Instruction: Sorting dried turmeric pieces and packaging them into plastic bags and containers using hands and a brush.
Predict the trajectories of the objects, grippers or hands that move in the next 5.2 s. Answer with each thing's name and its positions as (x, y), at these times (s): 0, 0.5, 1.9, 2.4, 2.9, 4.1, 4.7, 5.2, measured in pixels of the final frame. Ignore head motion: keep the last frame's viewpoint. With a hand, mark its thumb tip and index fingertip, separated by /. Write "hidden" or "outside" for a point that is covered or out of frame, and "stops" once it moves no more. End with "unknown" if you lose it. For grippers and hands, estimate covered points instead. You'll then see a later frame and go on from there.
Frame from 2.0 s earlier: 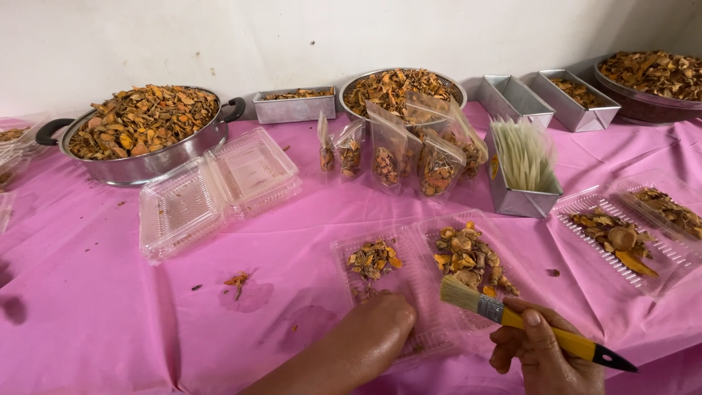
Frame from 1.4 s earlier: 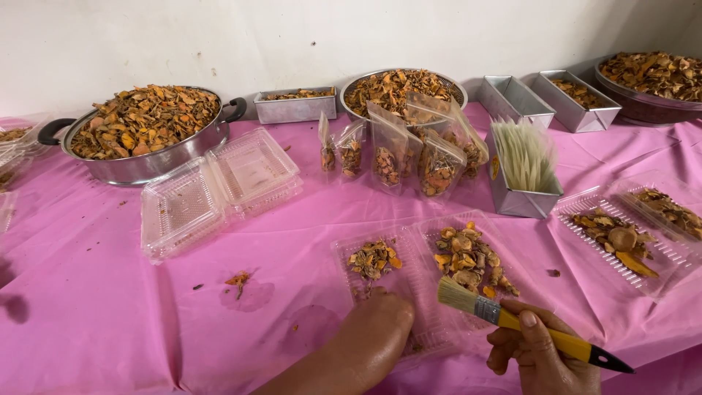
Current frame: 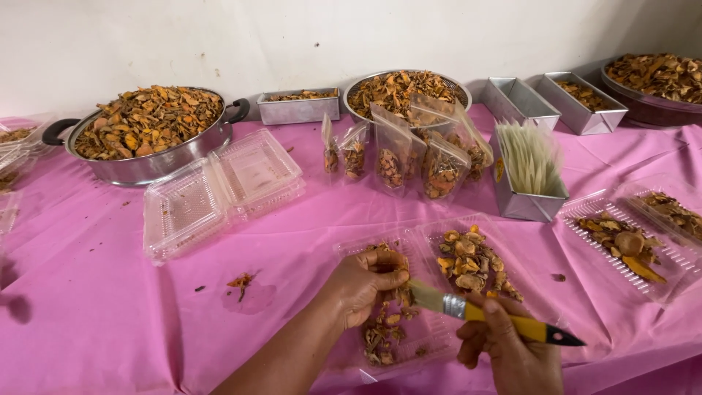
yellow-handled paintbrush: (493, 317) (515, 297) (545, 368) (541, 353) (470, 374) (545, 333) (494, 308) (478, 309)
handful of dried turmeric pieces: hidden hidden hidden hidden hidden hidden (404, 287) (391, 266)
right hand: (491, 303)/(467, 294) (517, 291)/(486, 281) (550, 362)/(521, 337) (547, 343)/(518, 328) (497, 362)/(493, 365) (542, 322)/(517, 304) (494, 305)/(467, 292) (474, 299)/(454, 291)

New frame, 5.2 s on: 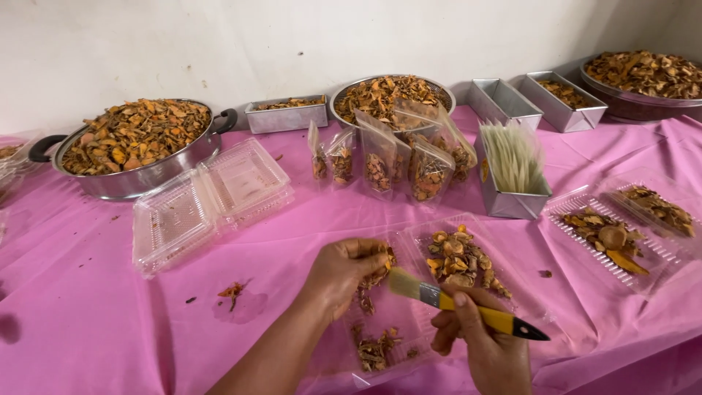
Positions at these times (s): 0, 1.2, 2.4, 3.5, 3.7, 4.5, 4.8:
yellow-handled paintbrush: (465, 306) (497, 314) (496, 307) (501, 321) stops
left hand: (385, 261)/(384, 246) (388, 329)/(371, 336) (375, 247)/(378, 237) (383, 344)/(387, 345) (380, 350)/(380, 364) (368, 346)/(375, 354) (372, 351)/(378, 354)
right hand: (461, 297)/(441, 289) (494, 303)/(476, 291) (493, 295)/(473, 286) (498, 312)/(477, 299) stops

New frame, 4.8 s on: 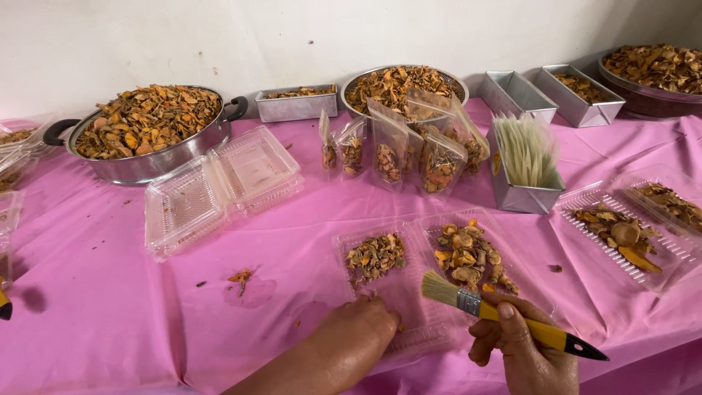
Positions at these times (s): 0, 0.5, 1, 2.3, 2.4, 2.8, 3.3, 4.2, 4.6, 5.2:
yellow-handled paintbrush: (510, 318) (511, 319) (498, 311) (502, 317) (503, 318) (505, 320) (505, 321) (489, 310) (512, 326) (428, 270)
left hand: (380, 340)/(386, 343) (383, 333)/(389, 353) (387, 308)/(396, 312) (388, 348)/(389, 357) (389, 351)/(384, 361) (377, 353)/(379, 364) (383, 350)/(385, 364) (393, 253)/(397, 238) (353, 249)/(382, 212) (345, 249)/(355, 237)
right hand: (506, 309)/(487, 292) (508, 308)/(489, 292) (493, 300)/(472, 288) (500, 307)/(480, 294) (500, 309)/(481, 294) (501, 310)/(482, 295) (502, 312)/(482, 295) (487, 300)/(468, 286) (506, 314)/(487, 302) (423, 265)/(411, 271)

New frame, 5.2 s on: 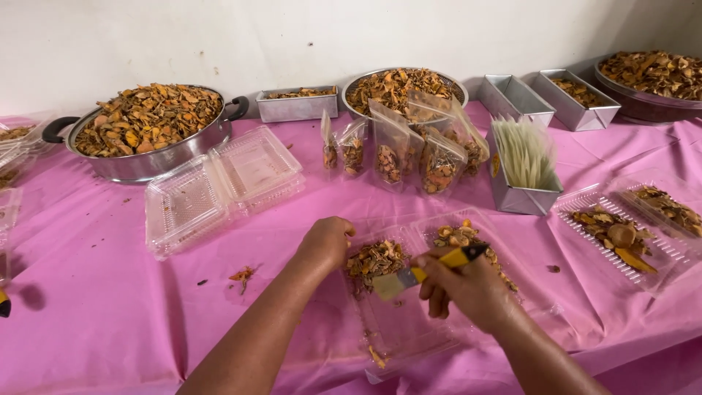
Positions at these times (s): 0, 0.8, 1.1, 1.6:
yellow-handled paintbrush: (430, 269) (399, 300) (403, 283) (396, 293)
right hand: (425, 264)/(413, 270) (385, 292)/(387, 313) (390, 272)/(387, 296) (384, 282)/(385, 303)

